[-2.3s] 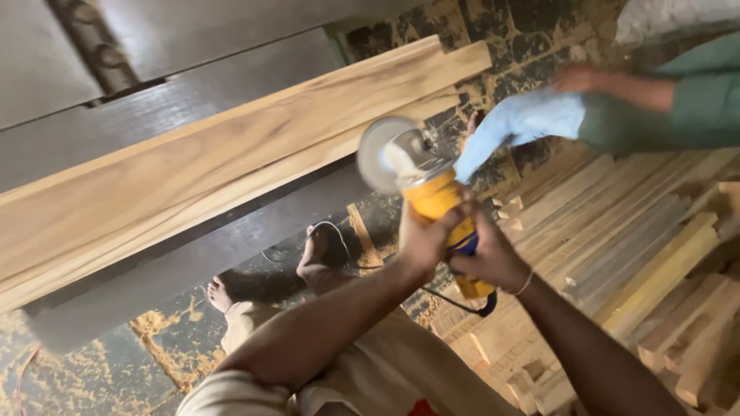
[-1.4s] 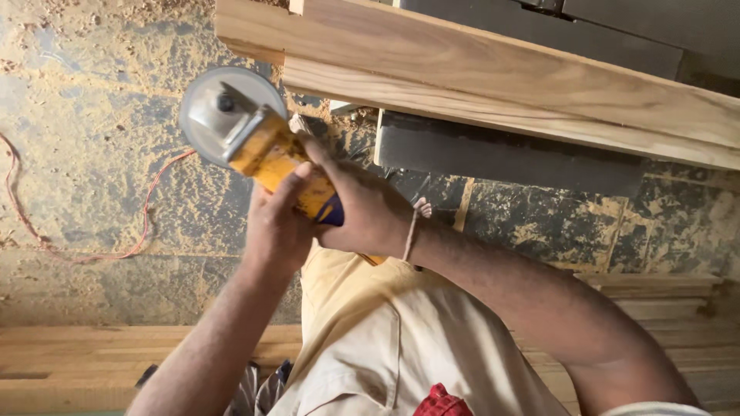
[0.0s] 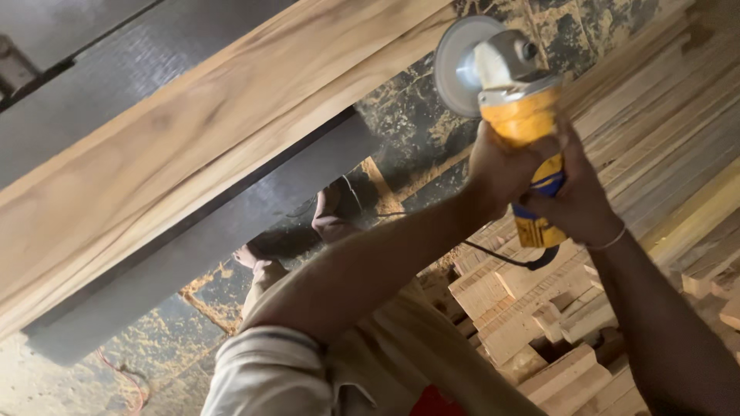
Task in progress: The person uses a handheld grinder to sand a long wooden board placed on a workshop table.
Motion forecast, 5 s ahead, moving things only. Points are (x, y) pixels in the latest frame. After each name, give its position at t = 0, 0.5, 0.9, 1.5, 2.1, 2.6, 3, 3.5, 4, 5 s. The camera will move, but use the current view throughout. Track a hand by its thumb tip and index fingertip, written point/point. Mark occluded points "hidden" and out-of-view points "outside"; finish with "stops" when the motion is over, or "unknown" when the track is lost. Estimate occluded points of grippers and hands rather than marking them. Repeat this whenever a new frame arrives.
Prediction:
yellow angle grinder: (520, 127) (517, 119) (408, 185) (537, 109) (291, 270) outside outside outside (229, 296) (608, 108)
left hand: (560, 139)/(528, 115) (553, 139)/(517, 115) (453, 202)/(435, 172) (579, 130)/(556, 105) (322, 282)/(307, 248) outside outside outside (259, 315)/(243, 278) (541, 173)/(524, 119)
right hand: (518, 199)/(546, 110) (516, 197)/(549, 105) (436, 245)/(442, 167) (533, 192)/(562, 108) (334, 333)/(307, 250) outside outside outside (281, 363)/(237, 277) (581, 174)/(624, 88)

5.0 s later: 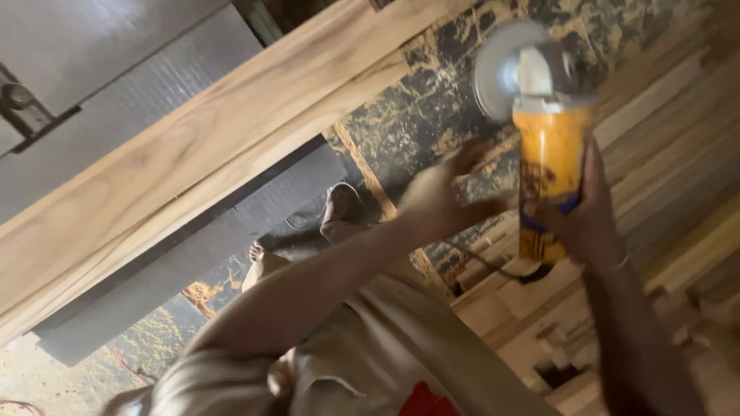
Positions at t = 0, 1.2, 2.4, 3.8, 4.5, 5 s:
yellow angle grinder: (549, 144) (504, 240) (149, 309) (103, 326) (451, 130) (441, 140)
long wooden board: (162, 179) (75, 182) (125, 164) stops
left hand: (489, 204)/(477, 153) (107, 228)/(54, 150) (161, 323)/(157, 284) (125, 340)/(138, 302) (488, 144)/(463, 118) (472, 155)/(447, 124)
right hand: (526, 206)/(566, 126) (463, 292)/(521, 232) (209, 355)/(140, 281) (179, 374)/(87, 310) (469, 202)/(476, 110) (458, 208)/(462, 121)

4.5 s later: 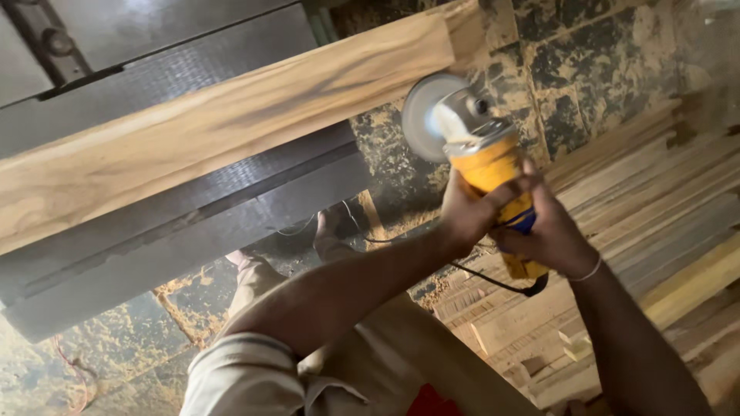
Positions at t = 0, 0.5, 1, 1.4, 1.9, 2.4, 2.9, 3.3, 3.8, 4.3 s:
yellow angle grinder: (486, 168) (476, 175) (157, 302) outside outside outside (108, 307) (286, 235) (414, 194) (468, 161)
left hand: (522, 187)/(498, 158) (506, 194)/(483, 161) (188, 315)/(186, 279) outside outside outside (170, 309)/(161, 285) (332, 247)/(316, 226) (445, 218)/(409, 182) (492, 193)/(455, 161)
right hand: (493, 237)/(511, 153) (483, 240)/(497, 161) (216, 357)/(162, 275) outside outside outside (131, 362)/(80, 310) (296, 282)/(275, 239) (411, 235)/(414, 190) (445, 194)/(468, 163)

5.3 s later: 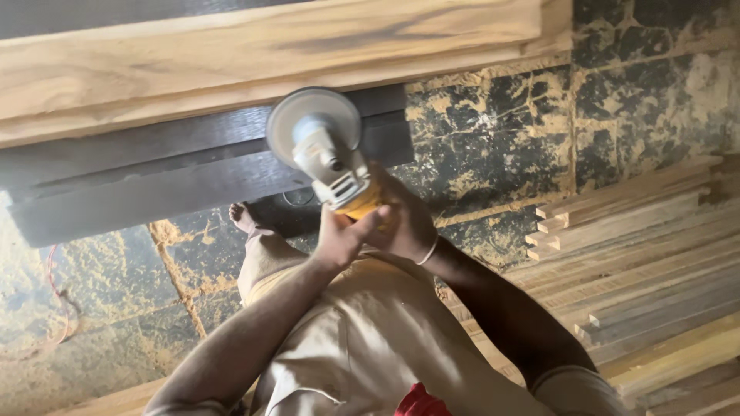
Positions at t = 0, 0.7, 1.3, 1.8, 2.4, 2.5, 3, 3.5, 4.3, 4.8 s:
yellow angle grinder: (343, 187) (509, 157) (193, 208) outside outside outside (476, 268) (496, 264) (395, 354) (387, 349)
long wooden board: (197, 64) (197, 64) (197, 64) (197, 64) (197, 64) (197, 64) (124, 68) (183, 105) (190, 60) (239, 104)
left hand: (382, 210)/(375, 189) (515, 192)/(489, 153) (245, 233)/(240, 204) outside outside (10, 273)/outside (88, 147)/(37, 47) (96, 172)/(67, 85) outside outside
right hand: (349, 217)/(358, 170) (476, 191)/(499, 163) (197, 252)/(182, 196) outside outside (16, 345)/(9, 274) (412, 303)/(456, 265) (430, 300)/(480, 260) (338, 372)/(388, 343) (340, 377)/(382, 337)

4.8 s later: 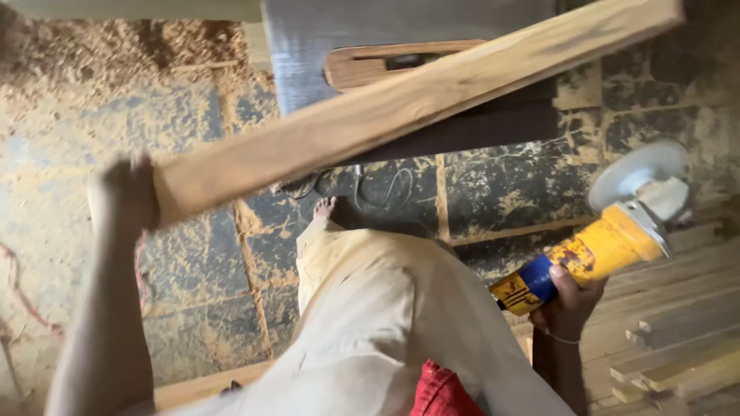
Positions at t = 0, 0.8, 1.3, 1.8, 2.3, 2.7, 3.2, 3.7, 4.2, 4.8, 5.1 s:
yellow angle grinder: (601, 245) (641, 294) (684, 347) (693, 362) (668, 320) (686, 238) (514, 155) (434, 144) (266, 144) (222, 147) (360, 142)
long wooden board: (410, 102) (411, 122) (405, 132) (366, 115) (336, 110) (381, 62) (406, 63) stops
left hand: (148, 161)/(152, 192) (386, 345)/(363, 316) (539, 297)/(483, 258) (407, 192)/(413, 111) (395, 146)/(389, 79) (461, 68)/(426, 13) (552, 162)/(535, 162) (463, 141)/(442, 131) (285, 139)/(284, 128) (252, 150)/(255, 140) (389, 146)/(378, 137)
right hand: (559, 270)/(585, 245) (609, 321)/(626, 289) (646, 366)/(664, 341) (652, 372)/(679, 355) (620, 319)/(647, 310) (647, 256)/(671, 235) (532, 201)/(529, 137) (458, 193)/(447, 120) (310, 186)/(281, 117) (275, 198)/(236, 111) (399, 198)/(377, 117)

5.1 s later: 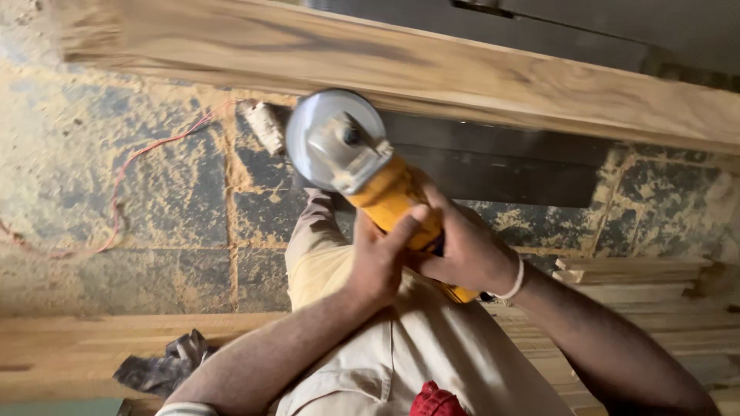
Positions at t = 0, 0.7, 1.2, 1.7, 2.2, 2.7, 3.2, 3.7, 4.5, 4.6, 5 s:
yellow angle grinder: (382, 191) (663, 232) outside (647, 232) (427, 203) (133, 184) (202, 179) (293, 178) (583, 204) (602, 205) (663, 212)
left hand: (415, 212)/(404, 186) (704, 256)/(676, 227) outside (678, 262)/(660, 232) (458, 223)/(441, 192) (159, 197)/(181, 169) (249, 208)/(253, 170) (337, 207)/(334, 173) (606, 231)/(590, 211) (620, 235)/(604, 213) (681, 247)/(659, 209)
right hand: (409, 263)/(410, 167) (648, 285)/(689, 223) (723, 278)/outside (625, 280)/(654, 239) (444, 263)/(452, 182) (197, 251)/(163, 145) (249, 236)/(232, 161) (323, 230)/(325, 162) (584, 245)/(605, 208) (599, 246)/(626, 209) (639, 244)/(663, 210)

